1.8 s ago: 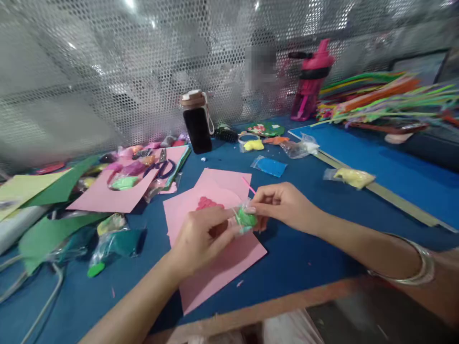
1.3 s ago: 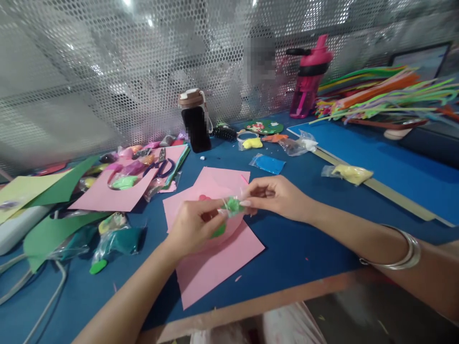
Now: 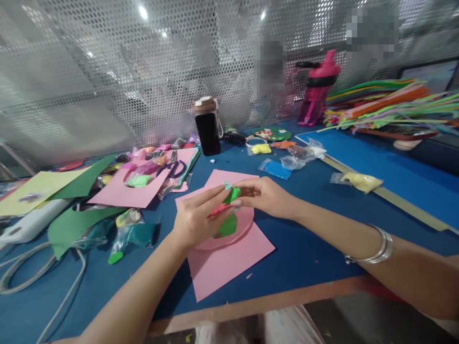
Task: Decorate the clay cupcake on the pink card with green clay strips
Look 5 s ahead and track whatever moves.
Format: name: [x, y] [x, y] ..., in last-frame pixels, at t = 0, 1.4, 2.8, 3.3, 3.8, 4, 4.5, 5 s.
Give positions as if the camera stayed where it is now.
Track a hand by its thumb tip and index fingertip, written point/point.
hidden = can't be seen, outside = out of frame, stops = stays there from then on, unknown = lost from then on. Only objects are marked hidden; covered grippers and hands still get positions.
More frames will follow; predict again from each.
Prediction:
green clay lump: [233, 195] [243, 201] [246, 219] [241, 202] [240, 214] [227, 200] [238, 211] [228, 196]
left hand: [231, 207]/[231, 192] [214, 193]/[229, 191] [248, 224]/[236, 234] [223, 194]/[233, 183] [242, 202]/[244, 205] [208, 183]/[209, 183] [253, 211]/[256, 224] [219, 190]/[212, 170]
right hand: [232, 207]/[221, 200] [245, 199]/[253, 210] [238, 232]/[257, 234] [244, 212]/[238, 219] [234, 224]/[254, 241] [240, 215]/[259, 234] [236, 229]/[252, 243] [239, 244]/[234, 207]

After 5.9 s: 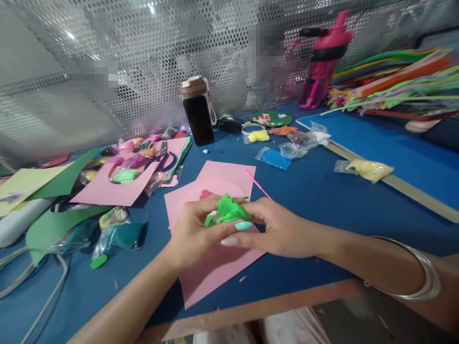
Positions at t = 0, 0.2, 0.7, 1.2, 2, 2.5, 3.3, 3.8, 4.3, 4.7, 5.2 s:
green clay lump: [228, 210] [220, 203] [227, 211] [222, 209] [232, 219] [229, 213] [242, 198] [241, 227] [237, 196] [237, 227] [242, 211]
left hand: [243, 227]/[245, 201] [213, 191]/[218, 192] [240, 219]/[250, 215] [221, 222]/[192, 152] [239, 230]/[242, 187] [222, 205]/[230, 208] [216, 204]/[222, 200] [255, 237]/[249, 218] [221, 197]/[224, 179] [233, 218]/[237, 194] [234, 220]/[233, 216]
right hand: [226, 246]/[218, 236] [224, 228]/[223, 245] [222, 237]/[220, 245] [252, 243]/[216, 218] [239, 251]/[218, 235] [226, 229]/[221, 247] [236, 195]/[246, 224] [228, 254]/[229, 261] [242, 187]/[222, 211] [220, 255]/[224, 251] [229, 220]/[256, 233]

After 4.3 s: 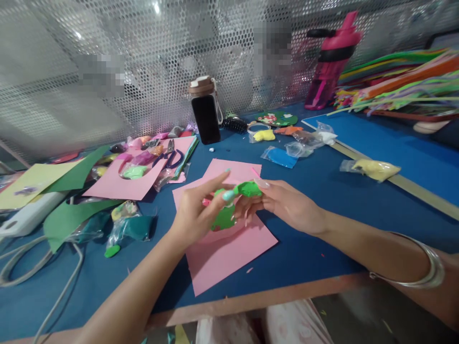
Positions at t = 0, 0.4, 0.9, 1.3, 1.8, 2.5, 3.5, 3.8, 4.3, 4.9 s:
green clay lump: [246, 190] [246, 219] [250, 204] [240, 206] [233, 184] [237, 187] [242, 185] [243, 214] [243, 195] [242, 209]
left hand: [230, 191]/[232, 175] [242, 211]/[247, 187] [243, 212]/[241, 209] [242, 211]/[236, 182] [208, 183]/[210, 183] [217, 190]/[217, 185] [205, 181]/[208, 169] [258, 218]/[262, 202] [241, 201]/[229, 164] [247, 207]/[257, 216]
right hand: [252, 181]/[232, 203] [231, 243]/[233, 242] [240, 212]/[264, 226] [241, 214]/[229, 218] [251, 180]/[249, 203] [250, 179]/[253, 203] [250, 186]/[231, 199] [235, 248]/[242, 238] [257, 185]/[227, 201] [241, 237]/[245, 241]

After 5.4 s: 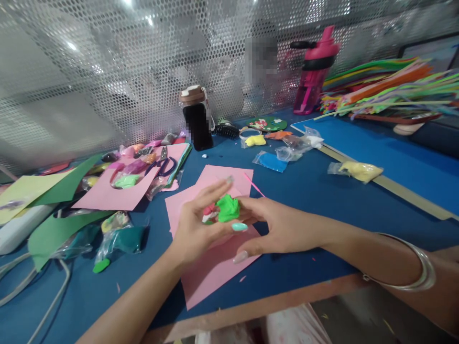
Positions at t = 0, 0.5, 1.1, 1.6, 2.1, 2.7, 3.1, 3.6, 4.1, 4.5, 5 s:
green clay lump: [228, 208] [232, 209] [232, 205] [248, 233] [230, 190] [231, 205] [232, 217] [223, 185] [234, 204] [235, 217] [226, 182]
left hand: [242, 223]/[232, 182] [222, 195]/[221, 194] [229, 210]/[234, 203] [244, 240]/[254, 217] [206, 197]/[201, 177] [225, 209]/[228, 203] [242, 222]/[238, 197] [197, 194]/[197, 182] [223, 207]/[225, 201] [243, 225]/[240, 195] [199, 192]/[203, 180]
right hand: [238, 267]/[218, 224] [228, 228]/[239, 241] [235, 199]/[237, 219] [229, 260]/[222, 256] [246, 179]/[244, 207] [233, 209]/[229, 211] [228, 236]/[217, 221] [246, 175]/[241, 191] [235, 210]/[237, 215] [233, 231]/[221, 228] [244, 177]/[232, 190]

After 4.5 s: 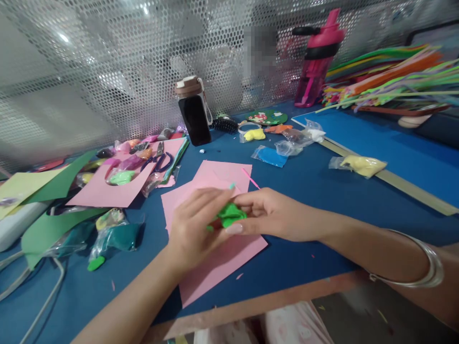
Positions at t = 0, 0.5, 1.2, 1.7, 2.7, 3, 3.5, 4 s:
green clay lump: [230, 214] [221, 178] [225, 188] [228, 205] [232, 195] [233, 200] [246, 212] [253, 179]
left hand: [240, 222]/[236, 192] [194, 188]/[198, 176] [202, 195]/[203, 185] [228, 214]/[225, 206] [231, 208]/[224, 187] [230, 213]/[225, 203] [233, 224]/[227, 225] [174, 178]/[178, 159]
right hand: [228, 230]/[216, 226] [240, 173]/[227, 186] [239, 189]/[217, 198] [224, 207]/[226, 224] [227, 197]/[217, 184] [224, 206]/[216, 197] [225, 232]/[235, 232] [238, 180]/[234, 184]

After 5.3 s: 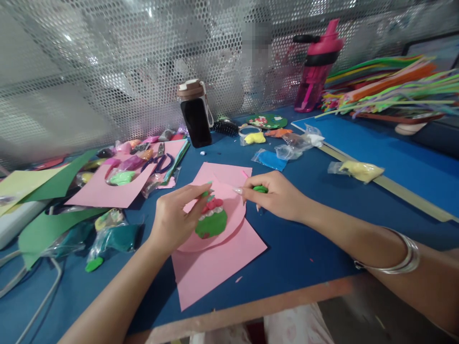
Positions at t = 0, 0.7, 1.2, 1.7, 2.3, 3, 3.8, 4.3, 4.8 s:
small green clay piece: [205, 194] [207, 194] [212, 199] [215, 201] [218, 206] [215, 211] [219, 207] [219, 206] [214, 203]
left hand: [208, 197]/[212, 189] [206, 196]/[210, 189] [211, 201]/[214, 194] [213, 204]/[219, 196] [215, 206]/[224, 201] [219, 209]/[218, 209] [215, 207]/[221, 200] [215, 206]/[219, 201] [214, 204]/[217, 200]
right hand: [235, 192]/[247, 205] [236, 194]/[247, 206] [237, 194]/[248, 206] [237, 193]/[251, 206] [240, 189]/[230, 188] [238, 186]/[231, 182] [239, 197]/[246, 207] stops

